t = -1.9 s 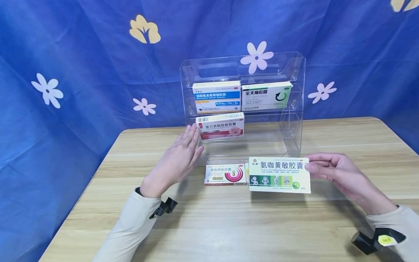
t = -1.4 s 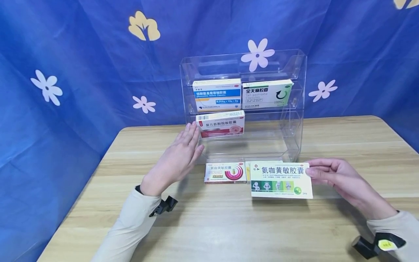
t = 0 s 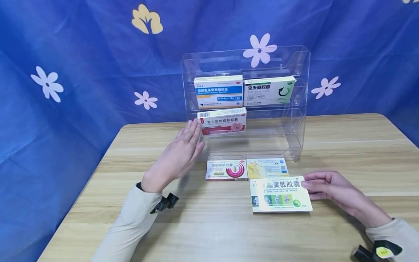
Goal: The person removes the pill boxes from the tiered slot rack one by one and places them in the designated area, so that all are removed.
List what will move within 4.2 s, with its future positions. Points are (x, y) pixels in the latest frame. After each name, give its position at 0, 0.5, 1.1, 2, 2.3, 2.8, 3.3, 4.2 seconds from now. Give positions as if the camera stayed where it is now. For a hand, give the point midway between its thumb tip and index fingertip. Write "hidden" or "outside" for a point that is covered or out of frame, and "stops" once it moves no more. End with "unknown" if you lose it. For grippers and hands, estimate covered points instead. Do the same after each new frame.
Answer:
right hand: (293, 184) (291, 184) (291, 183) (291, 181) (290, 176) (285, 167) (279, 155) (266, 140)

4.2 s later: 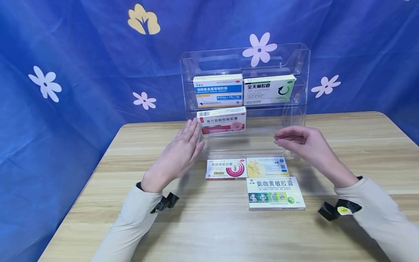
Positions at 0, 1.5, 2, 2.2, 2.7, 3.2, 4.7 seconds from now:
right hand: (266, 139) (244, 127) (240, 125) (239, 126) (237, 124) (235, 120) (235, 116)

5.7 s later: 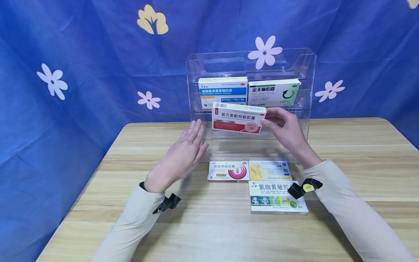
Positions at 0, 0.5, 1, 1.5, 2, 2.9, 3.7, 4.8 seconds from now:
red and white pill box: (238, 118) (243, 119) (247, 122) (249, 130) (247, 139) (244, 145) (242, 151) (236, 164)
right hand: (252, 116) (256, 118) (262, 121) (263, 129) (262, 137) (259, 141) (256, 146) (250, 158)

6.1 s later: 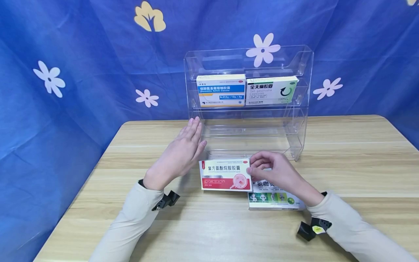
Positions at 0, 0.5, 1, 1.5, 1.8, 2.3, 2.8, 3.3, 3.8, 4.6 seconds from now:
red and white pill box: (226, 175) (221, 182) (217, 191) (214, 193) (211, 194) (211, 194) (211, 194) (212, 194) (216, 194) (220, 193)
right hand: (238, 168) (234, 175) (227, 180) (226, 181) (224, 186) (204, 202) (197, 201) (201, 203) (205, 203) (209, 202)

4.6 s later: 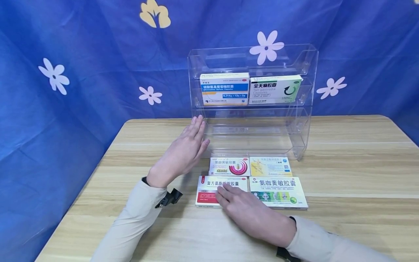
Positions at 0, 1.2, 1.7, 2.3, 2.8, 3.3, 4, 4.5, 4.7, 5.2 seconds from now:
right hand: (212, 200) (214, 199) (215, 201) (228, 167) (267, 112) (287, 80) (281, 78) (283, 82) stops

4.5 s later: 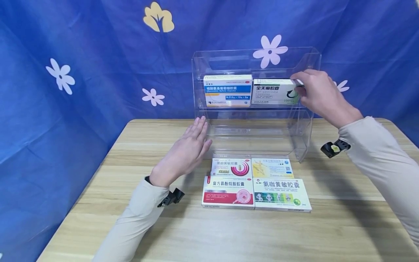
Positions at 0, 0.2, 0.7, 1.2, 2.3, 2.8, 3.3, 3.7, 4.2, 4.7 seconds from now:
white and green pill box with circular arrow: (277, 92) (277, 92) (278, 91) (280, 88) (286, 82) (288, 92) (284, 106) (283, 117) (284, 126) (284, 145)
right hand: (285, 84) (286, 85) (287, 85) (295, 78) (305, 73) (308, 83) (302, 99) (303, 110) (302, 119) (303, 136)

